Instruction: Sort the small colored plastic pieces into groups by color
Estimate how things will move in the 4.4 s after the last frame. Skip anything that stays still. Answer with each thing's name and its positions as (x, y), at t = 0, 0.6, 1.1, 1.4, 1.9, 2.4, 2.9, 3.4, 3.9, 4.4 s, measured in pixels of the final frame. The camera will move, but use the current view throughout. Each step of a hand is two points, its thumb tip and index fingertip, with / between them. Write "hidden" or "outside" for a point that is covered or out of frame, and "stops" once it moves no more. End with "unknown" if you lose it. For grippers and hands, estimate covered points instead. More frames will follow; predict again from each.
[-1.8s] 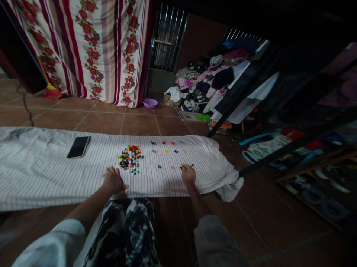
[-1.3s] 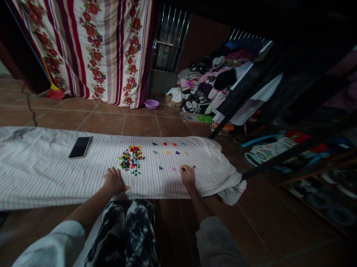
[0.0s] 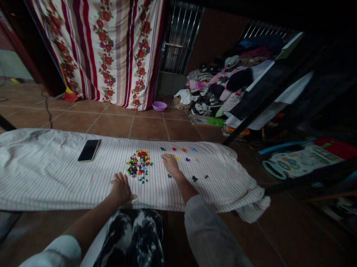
right hand: (165, 160)/(160, 157) (167, 165)/(163, 164) (166, 164)/(163, 163) (166, 164)/(163, 163) (178, 160)/(174, 157) (178, 163)/(173, 161) (182, 161)/(178, 158) (187, 161)/(183, 160) (189, 165)/(184, 164) (196, 161)/(191, 158)

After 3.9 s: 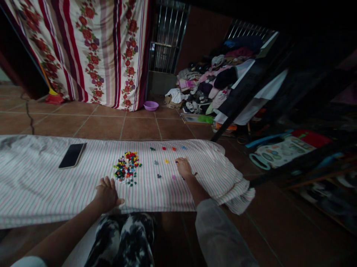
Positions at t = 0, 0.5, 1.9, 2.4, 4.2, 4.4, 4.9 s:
right hand: (179, 163)/(174, 163) (185, 159)/(181, 156) (191, 162)/(187, 159) (191, 162)/(186, 159) unknown

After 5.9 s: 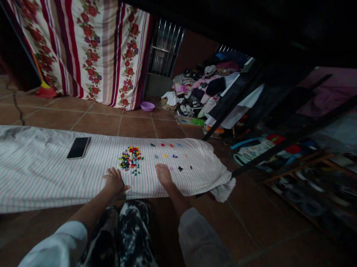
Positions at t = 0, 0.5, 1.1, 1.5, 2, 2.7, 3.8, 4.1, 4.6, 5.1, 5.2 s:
right hand: (158, 169)/(154, 168) (157, 171)/(154, 169) (170, 169)/(167, 168) (169, 169)/(165, 169) (173, 169)/(170, 164) (180, 169)/(177, 167) (132, 166)/(129, 167) (133, 165)/(130, 164) (140, 162)/(136, 161) (129, 157)/(127, 158) (129, 157)/(127, 159)

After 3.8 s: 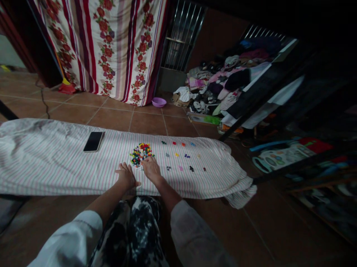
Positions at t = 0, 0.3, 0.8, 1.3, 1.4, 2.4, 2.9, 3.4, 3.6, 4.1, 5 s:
small brown plastic piece: hidden hidden hidden hidden hidden hidden hidden (145, 154) (158, 157) (204, 169) (203, 168)
right hand: (142, 164)/(140, 164) (143, 162)/(140, 161) (150, 160)/(147, 158) (140, 154)/(138, 155) (140, 154)/(138, 155) (140, 153)/(137, 154) (139, 153)/(136, 151) (147, 157)/(145, 155) (160, 159)/(156, 157) (208, 170)/(204, 167) (205, 172)/(201, 168)

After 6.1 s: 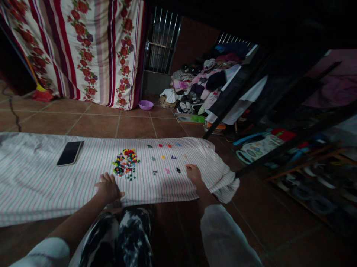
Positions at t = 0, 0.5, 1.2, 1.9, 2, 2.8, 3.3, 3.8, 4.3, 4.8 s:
right hand: (188, 169)/(185, 167) (189, 169)/(186, 167) (189, 164)/(186, 162) (178, 162)/(175, 156) (178, 162)/(175, 155) (137, 168)/(134, 168) (126, 170)/(124, 170) (125, 170)/(122, 170) (126, 165)/(124, 166) (124, 165)/(122, 166)

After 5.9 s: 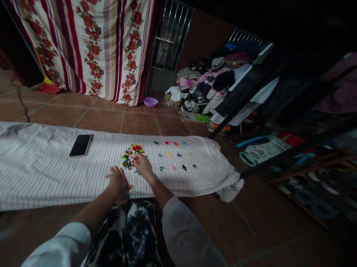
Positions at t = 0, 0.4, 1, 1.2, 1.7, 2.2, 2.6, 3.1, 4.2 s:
small brown plastic piece: (133, 159) (178, 161) (195, 166) stops
right hand: (136, 161)/(133, 159) (179, 164)/(177, 161) (197, 169)/(194, 165) (196, 169)/(194, 165) (194, 168)/(191, 165) (195, 165)/(193, 161) (155, 172)/(152, 170) (144, 173)/(141, 170) (145, 174)/(142, 170)

